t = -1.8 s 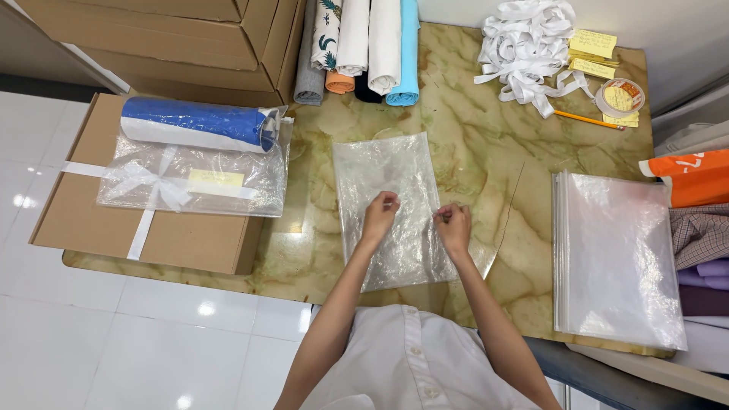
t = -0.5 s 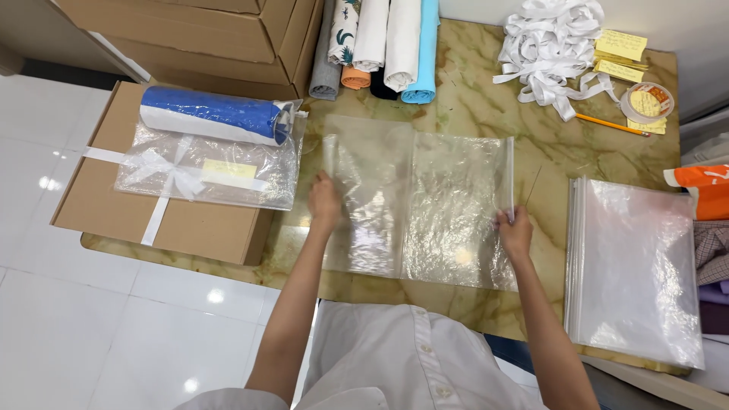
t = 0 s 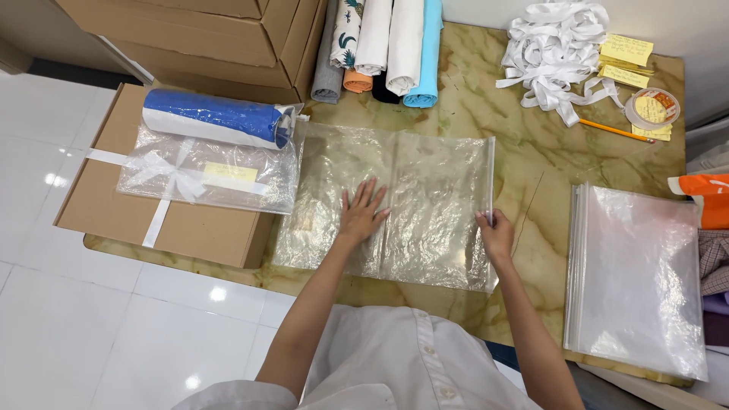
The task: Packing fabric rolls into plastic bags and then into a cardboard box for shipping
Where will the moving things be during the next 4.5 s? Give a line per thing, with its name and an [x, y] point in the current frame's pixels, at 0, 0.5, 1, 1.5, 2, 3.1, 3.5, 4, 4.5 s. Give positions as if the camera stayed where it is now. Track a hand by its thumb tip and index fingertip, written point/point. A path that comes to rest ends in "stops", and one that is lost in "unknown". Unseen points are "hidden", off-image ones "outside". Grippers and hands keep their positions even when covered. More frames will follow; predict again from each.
clear plastic zip bag: [390, 207] [390, 200] [390, 200] [390, 200] [390, 200] [368, 200] [375, 207] [371, 201] [375, 198]
white fabric roll: [406, 41] [406, 41] [410, 31] [412, 46] [455, 147] [527, 270] [511, 242] [483, 213] [522, 214]
left hand: [392, 207]/[386, 187] [395, 146]/[392, 150] [430, 59]/[396, 81] [425, 57]/[395, 85] [436, 172]/[437, 178] [484, 224]/[471, 221] [477, 229]/[472, 232] [452, 256]/[454, 244] [459, 203]/[470, 180]
right hand: [477, 215]/[479, 216] [481, 174]/[501, 163] [490, 153]/[499, 145] [508, 146]/[503, 143] [483, 134]/[441, 116] [536, 258]/[522, 260] [527, 234]/[502, 233] [495, 212]/[473, 212] [531, 226]/[510, 201]

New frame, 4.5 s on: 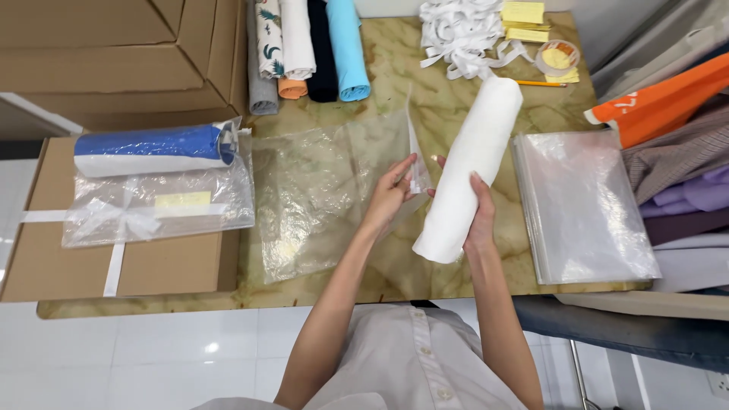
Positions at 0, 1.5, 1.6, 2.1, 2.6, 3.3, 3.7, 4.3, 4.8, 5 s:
clear plastic zip bag: [336, 194] [344, 194] [344, 193] [343, 193] [343, 193] [341, 193] [342, 193] [344, 200] [352, 198] [350, 188]
white fabric roll: [469, 171] [482, 182] [482, 181] [482, 195] [479, 192] [482, 195] [483, 193] [474, 196] [477, 213] [471, 224]
left hand: [411, 175]/[416, 152] [453, 183]/[451, 183] [452, 184]/[452, 185] [454, 195]/[451, 198] [445, 194]/[452, 193] [427, 178]/[432, 180] [419, 181]/[428, 185] [304, 150]/[309, 142] [321, 124]/[282, 128] [404, 159]/[399, 157]
right hand: [473, 174]/[454, 160] [484, 163]/[478, 172] [487, 165]/[488, 172] [489, 176]/[486, 185] [485, 177]/[464, 184] [491, 178]/[466, 181] [490, 180]/[494, 183] [476, 184]/[482, 186] [491, 192]/[472, 196] [486, 203]/[465, 208]

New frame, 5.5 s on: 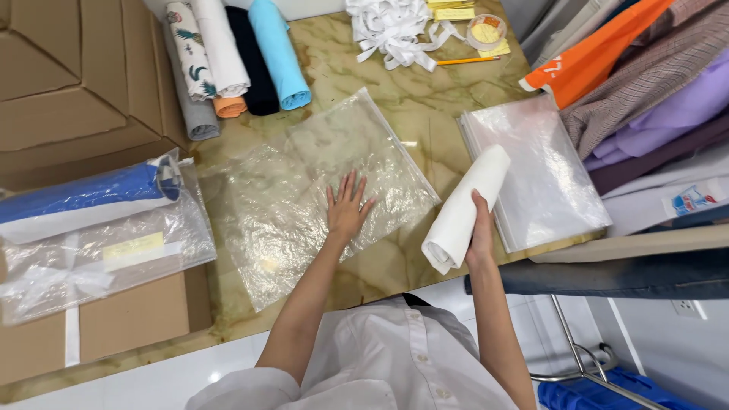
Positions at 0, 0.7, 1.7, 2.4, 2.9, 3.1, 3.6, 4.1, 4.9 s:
clear plastic zip bag: [327, 196] [307, 221] [310, 222] [308, 220] [310, 219] [310, 214] [312, 212] [316, 222] [316, 220]
white fabric roll: [467, 208] [428, 199] [434, 197] [423, 206] [372, 197] [352, 187] [335, 203] [331, 211] [306, 219]
left hand: [374, 197]/[365, 178] [369, 215]/[362, 210] [401, 214]/[394, 214] [380, 188]/[385, 204] [400, 194]/[397, 204] [399, 192]/[395, 202] [399, 187]/[400, 196] [375, 212]/[352, 193] [348, 210]/[330, 190]
right hand: [472, 186]/[473, 196] [419, 187]/[440, 183] [424, 188]/[438, 185] [404, 216]/[414, 192] [392, 202]/[378, 191] [375, 202]/[364, 193] [377, 191]/[372, 192] [400, 183]/[406, 193] [396, 199]/[407, 204]

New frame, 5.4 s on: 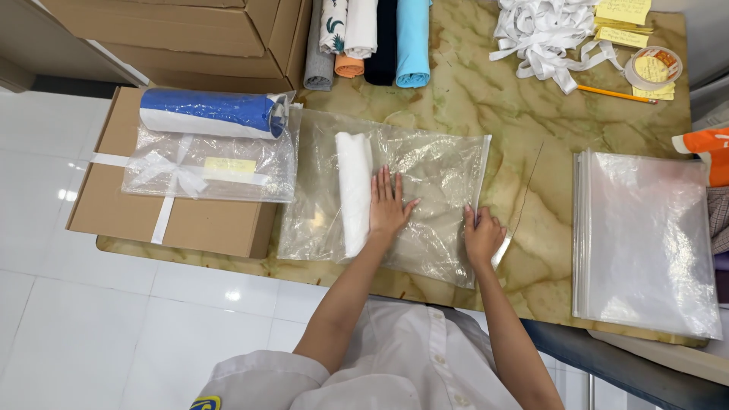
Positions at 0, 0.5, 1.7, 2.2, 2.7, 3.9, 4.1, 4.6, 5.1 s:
white fabric roll: [355, 194] [343, 188] [330, 187] [319, 182] [310, 178] stops
left hand: [421, 199]/[398, 174] [394, 199]/[383, 179] [387, 199]/[363, 178] [364, 187]/[350, 163] [380, 196]/[361, 175] [435, 180]/[432, 155] [431, 144]/[436, 133] [442, 143]/[443, 151] [462, 142]/[463, 154]
right hand: [466, 207]/[475, 219] [468, 203]/[478, 215] [488, 204]/[500, 216] [499, 215]/[500, 217] [492, 203]/[500, 200] [468, 183]/[471, 177] [464, 190]/[463, 182] [445, 142]/[442, 143] [461, 161]/[468, 163]

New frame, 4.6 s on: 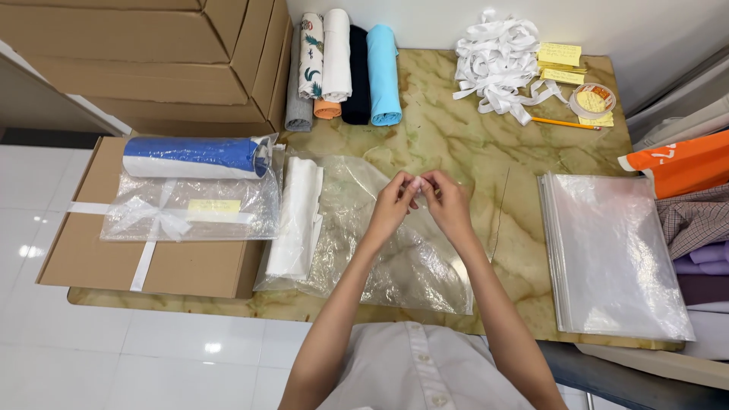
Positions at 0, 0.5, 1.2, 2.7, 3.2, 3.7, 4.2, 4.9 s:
left hand: [418, 181]/[419, 188] [436, 178]/[439, 189] [457, 187]/[457, 197] [449, 166]/[450, 177] [415, 151]/[419, 157] [370, 142]/[374, 148] [357, 209]/[357, 197] [324, 251]/[328, 246]
right hand: [420, 180]/[418, 181] [437, 196]/[443, 197] [459, 204]/[461, 205] [449, 181]/[451, 180] [447, 220]/[451, 218] [480, 275]/[483, 272] [454, 213]/[452, 206] [448, 204]/[452, 192]

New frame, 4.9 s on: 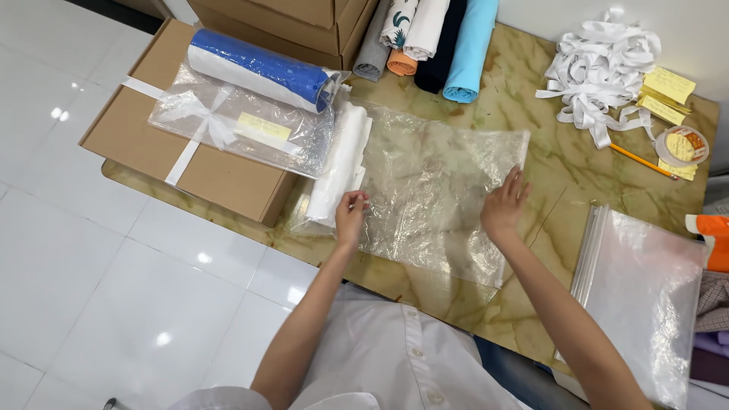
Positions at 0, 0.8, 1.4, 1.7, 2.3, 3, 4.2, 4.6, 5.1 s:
clear plastic zip bag: [410, 194] [411, 188] [476, 183] [505, 110] [434, 195] [439, 209] [433, 205] [337, 152] [275, 128]
white fabric roll: [338, 164] [344, 155] [464, 186] [510, 107] [439, 162] [452, 189] [446, 182] [340, 120] [273, 100]
left hand: [359, 197]/[363, 193] [389, 227]/[384, 236] [387, 130]/[386, 142] [411, 62]/[409, 79] [360, 194]/[348, 198] [393, 172]/[385, 175] [401, 149]/[396, 156] [262, 101]/[265, 110] [208, 88]/[207, 85]
right hand: [493, 193]/[501, 183] [429, 114]/[439, 118] [588, 131]/[590, 140] [619, 134]/[616, 142] [496, 229]/[493, 237] [504, 228]/[505, 236] [502, 184]/[492, 189] [415, 128]/[415, 121] [335, 116]/[346, 116]

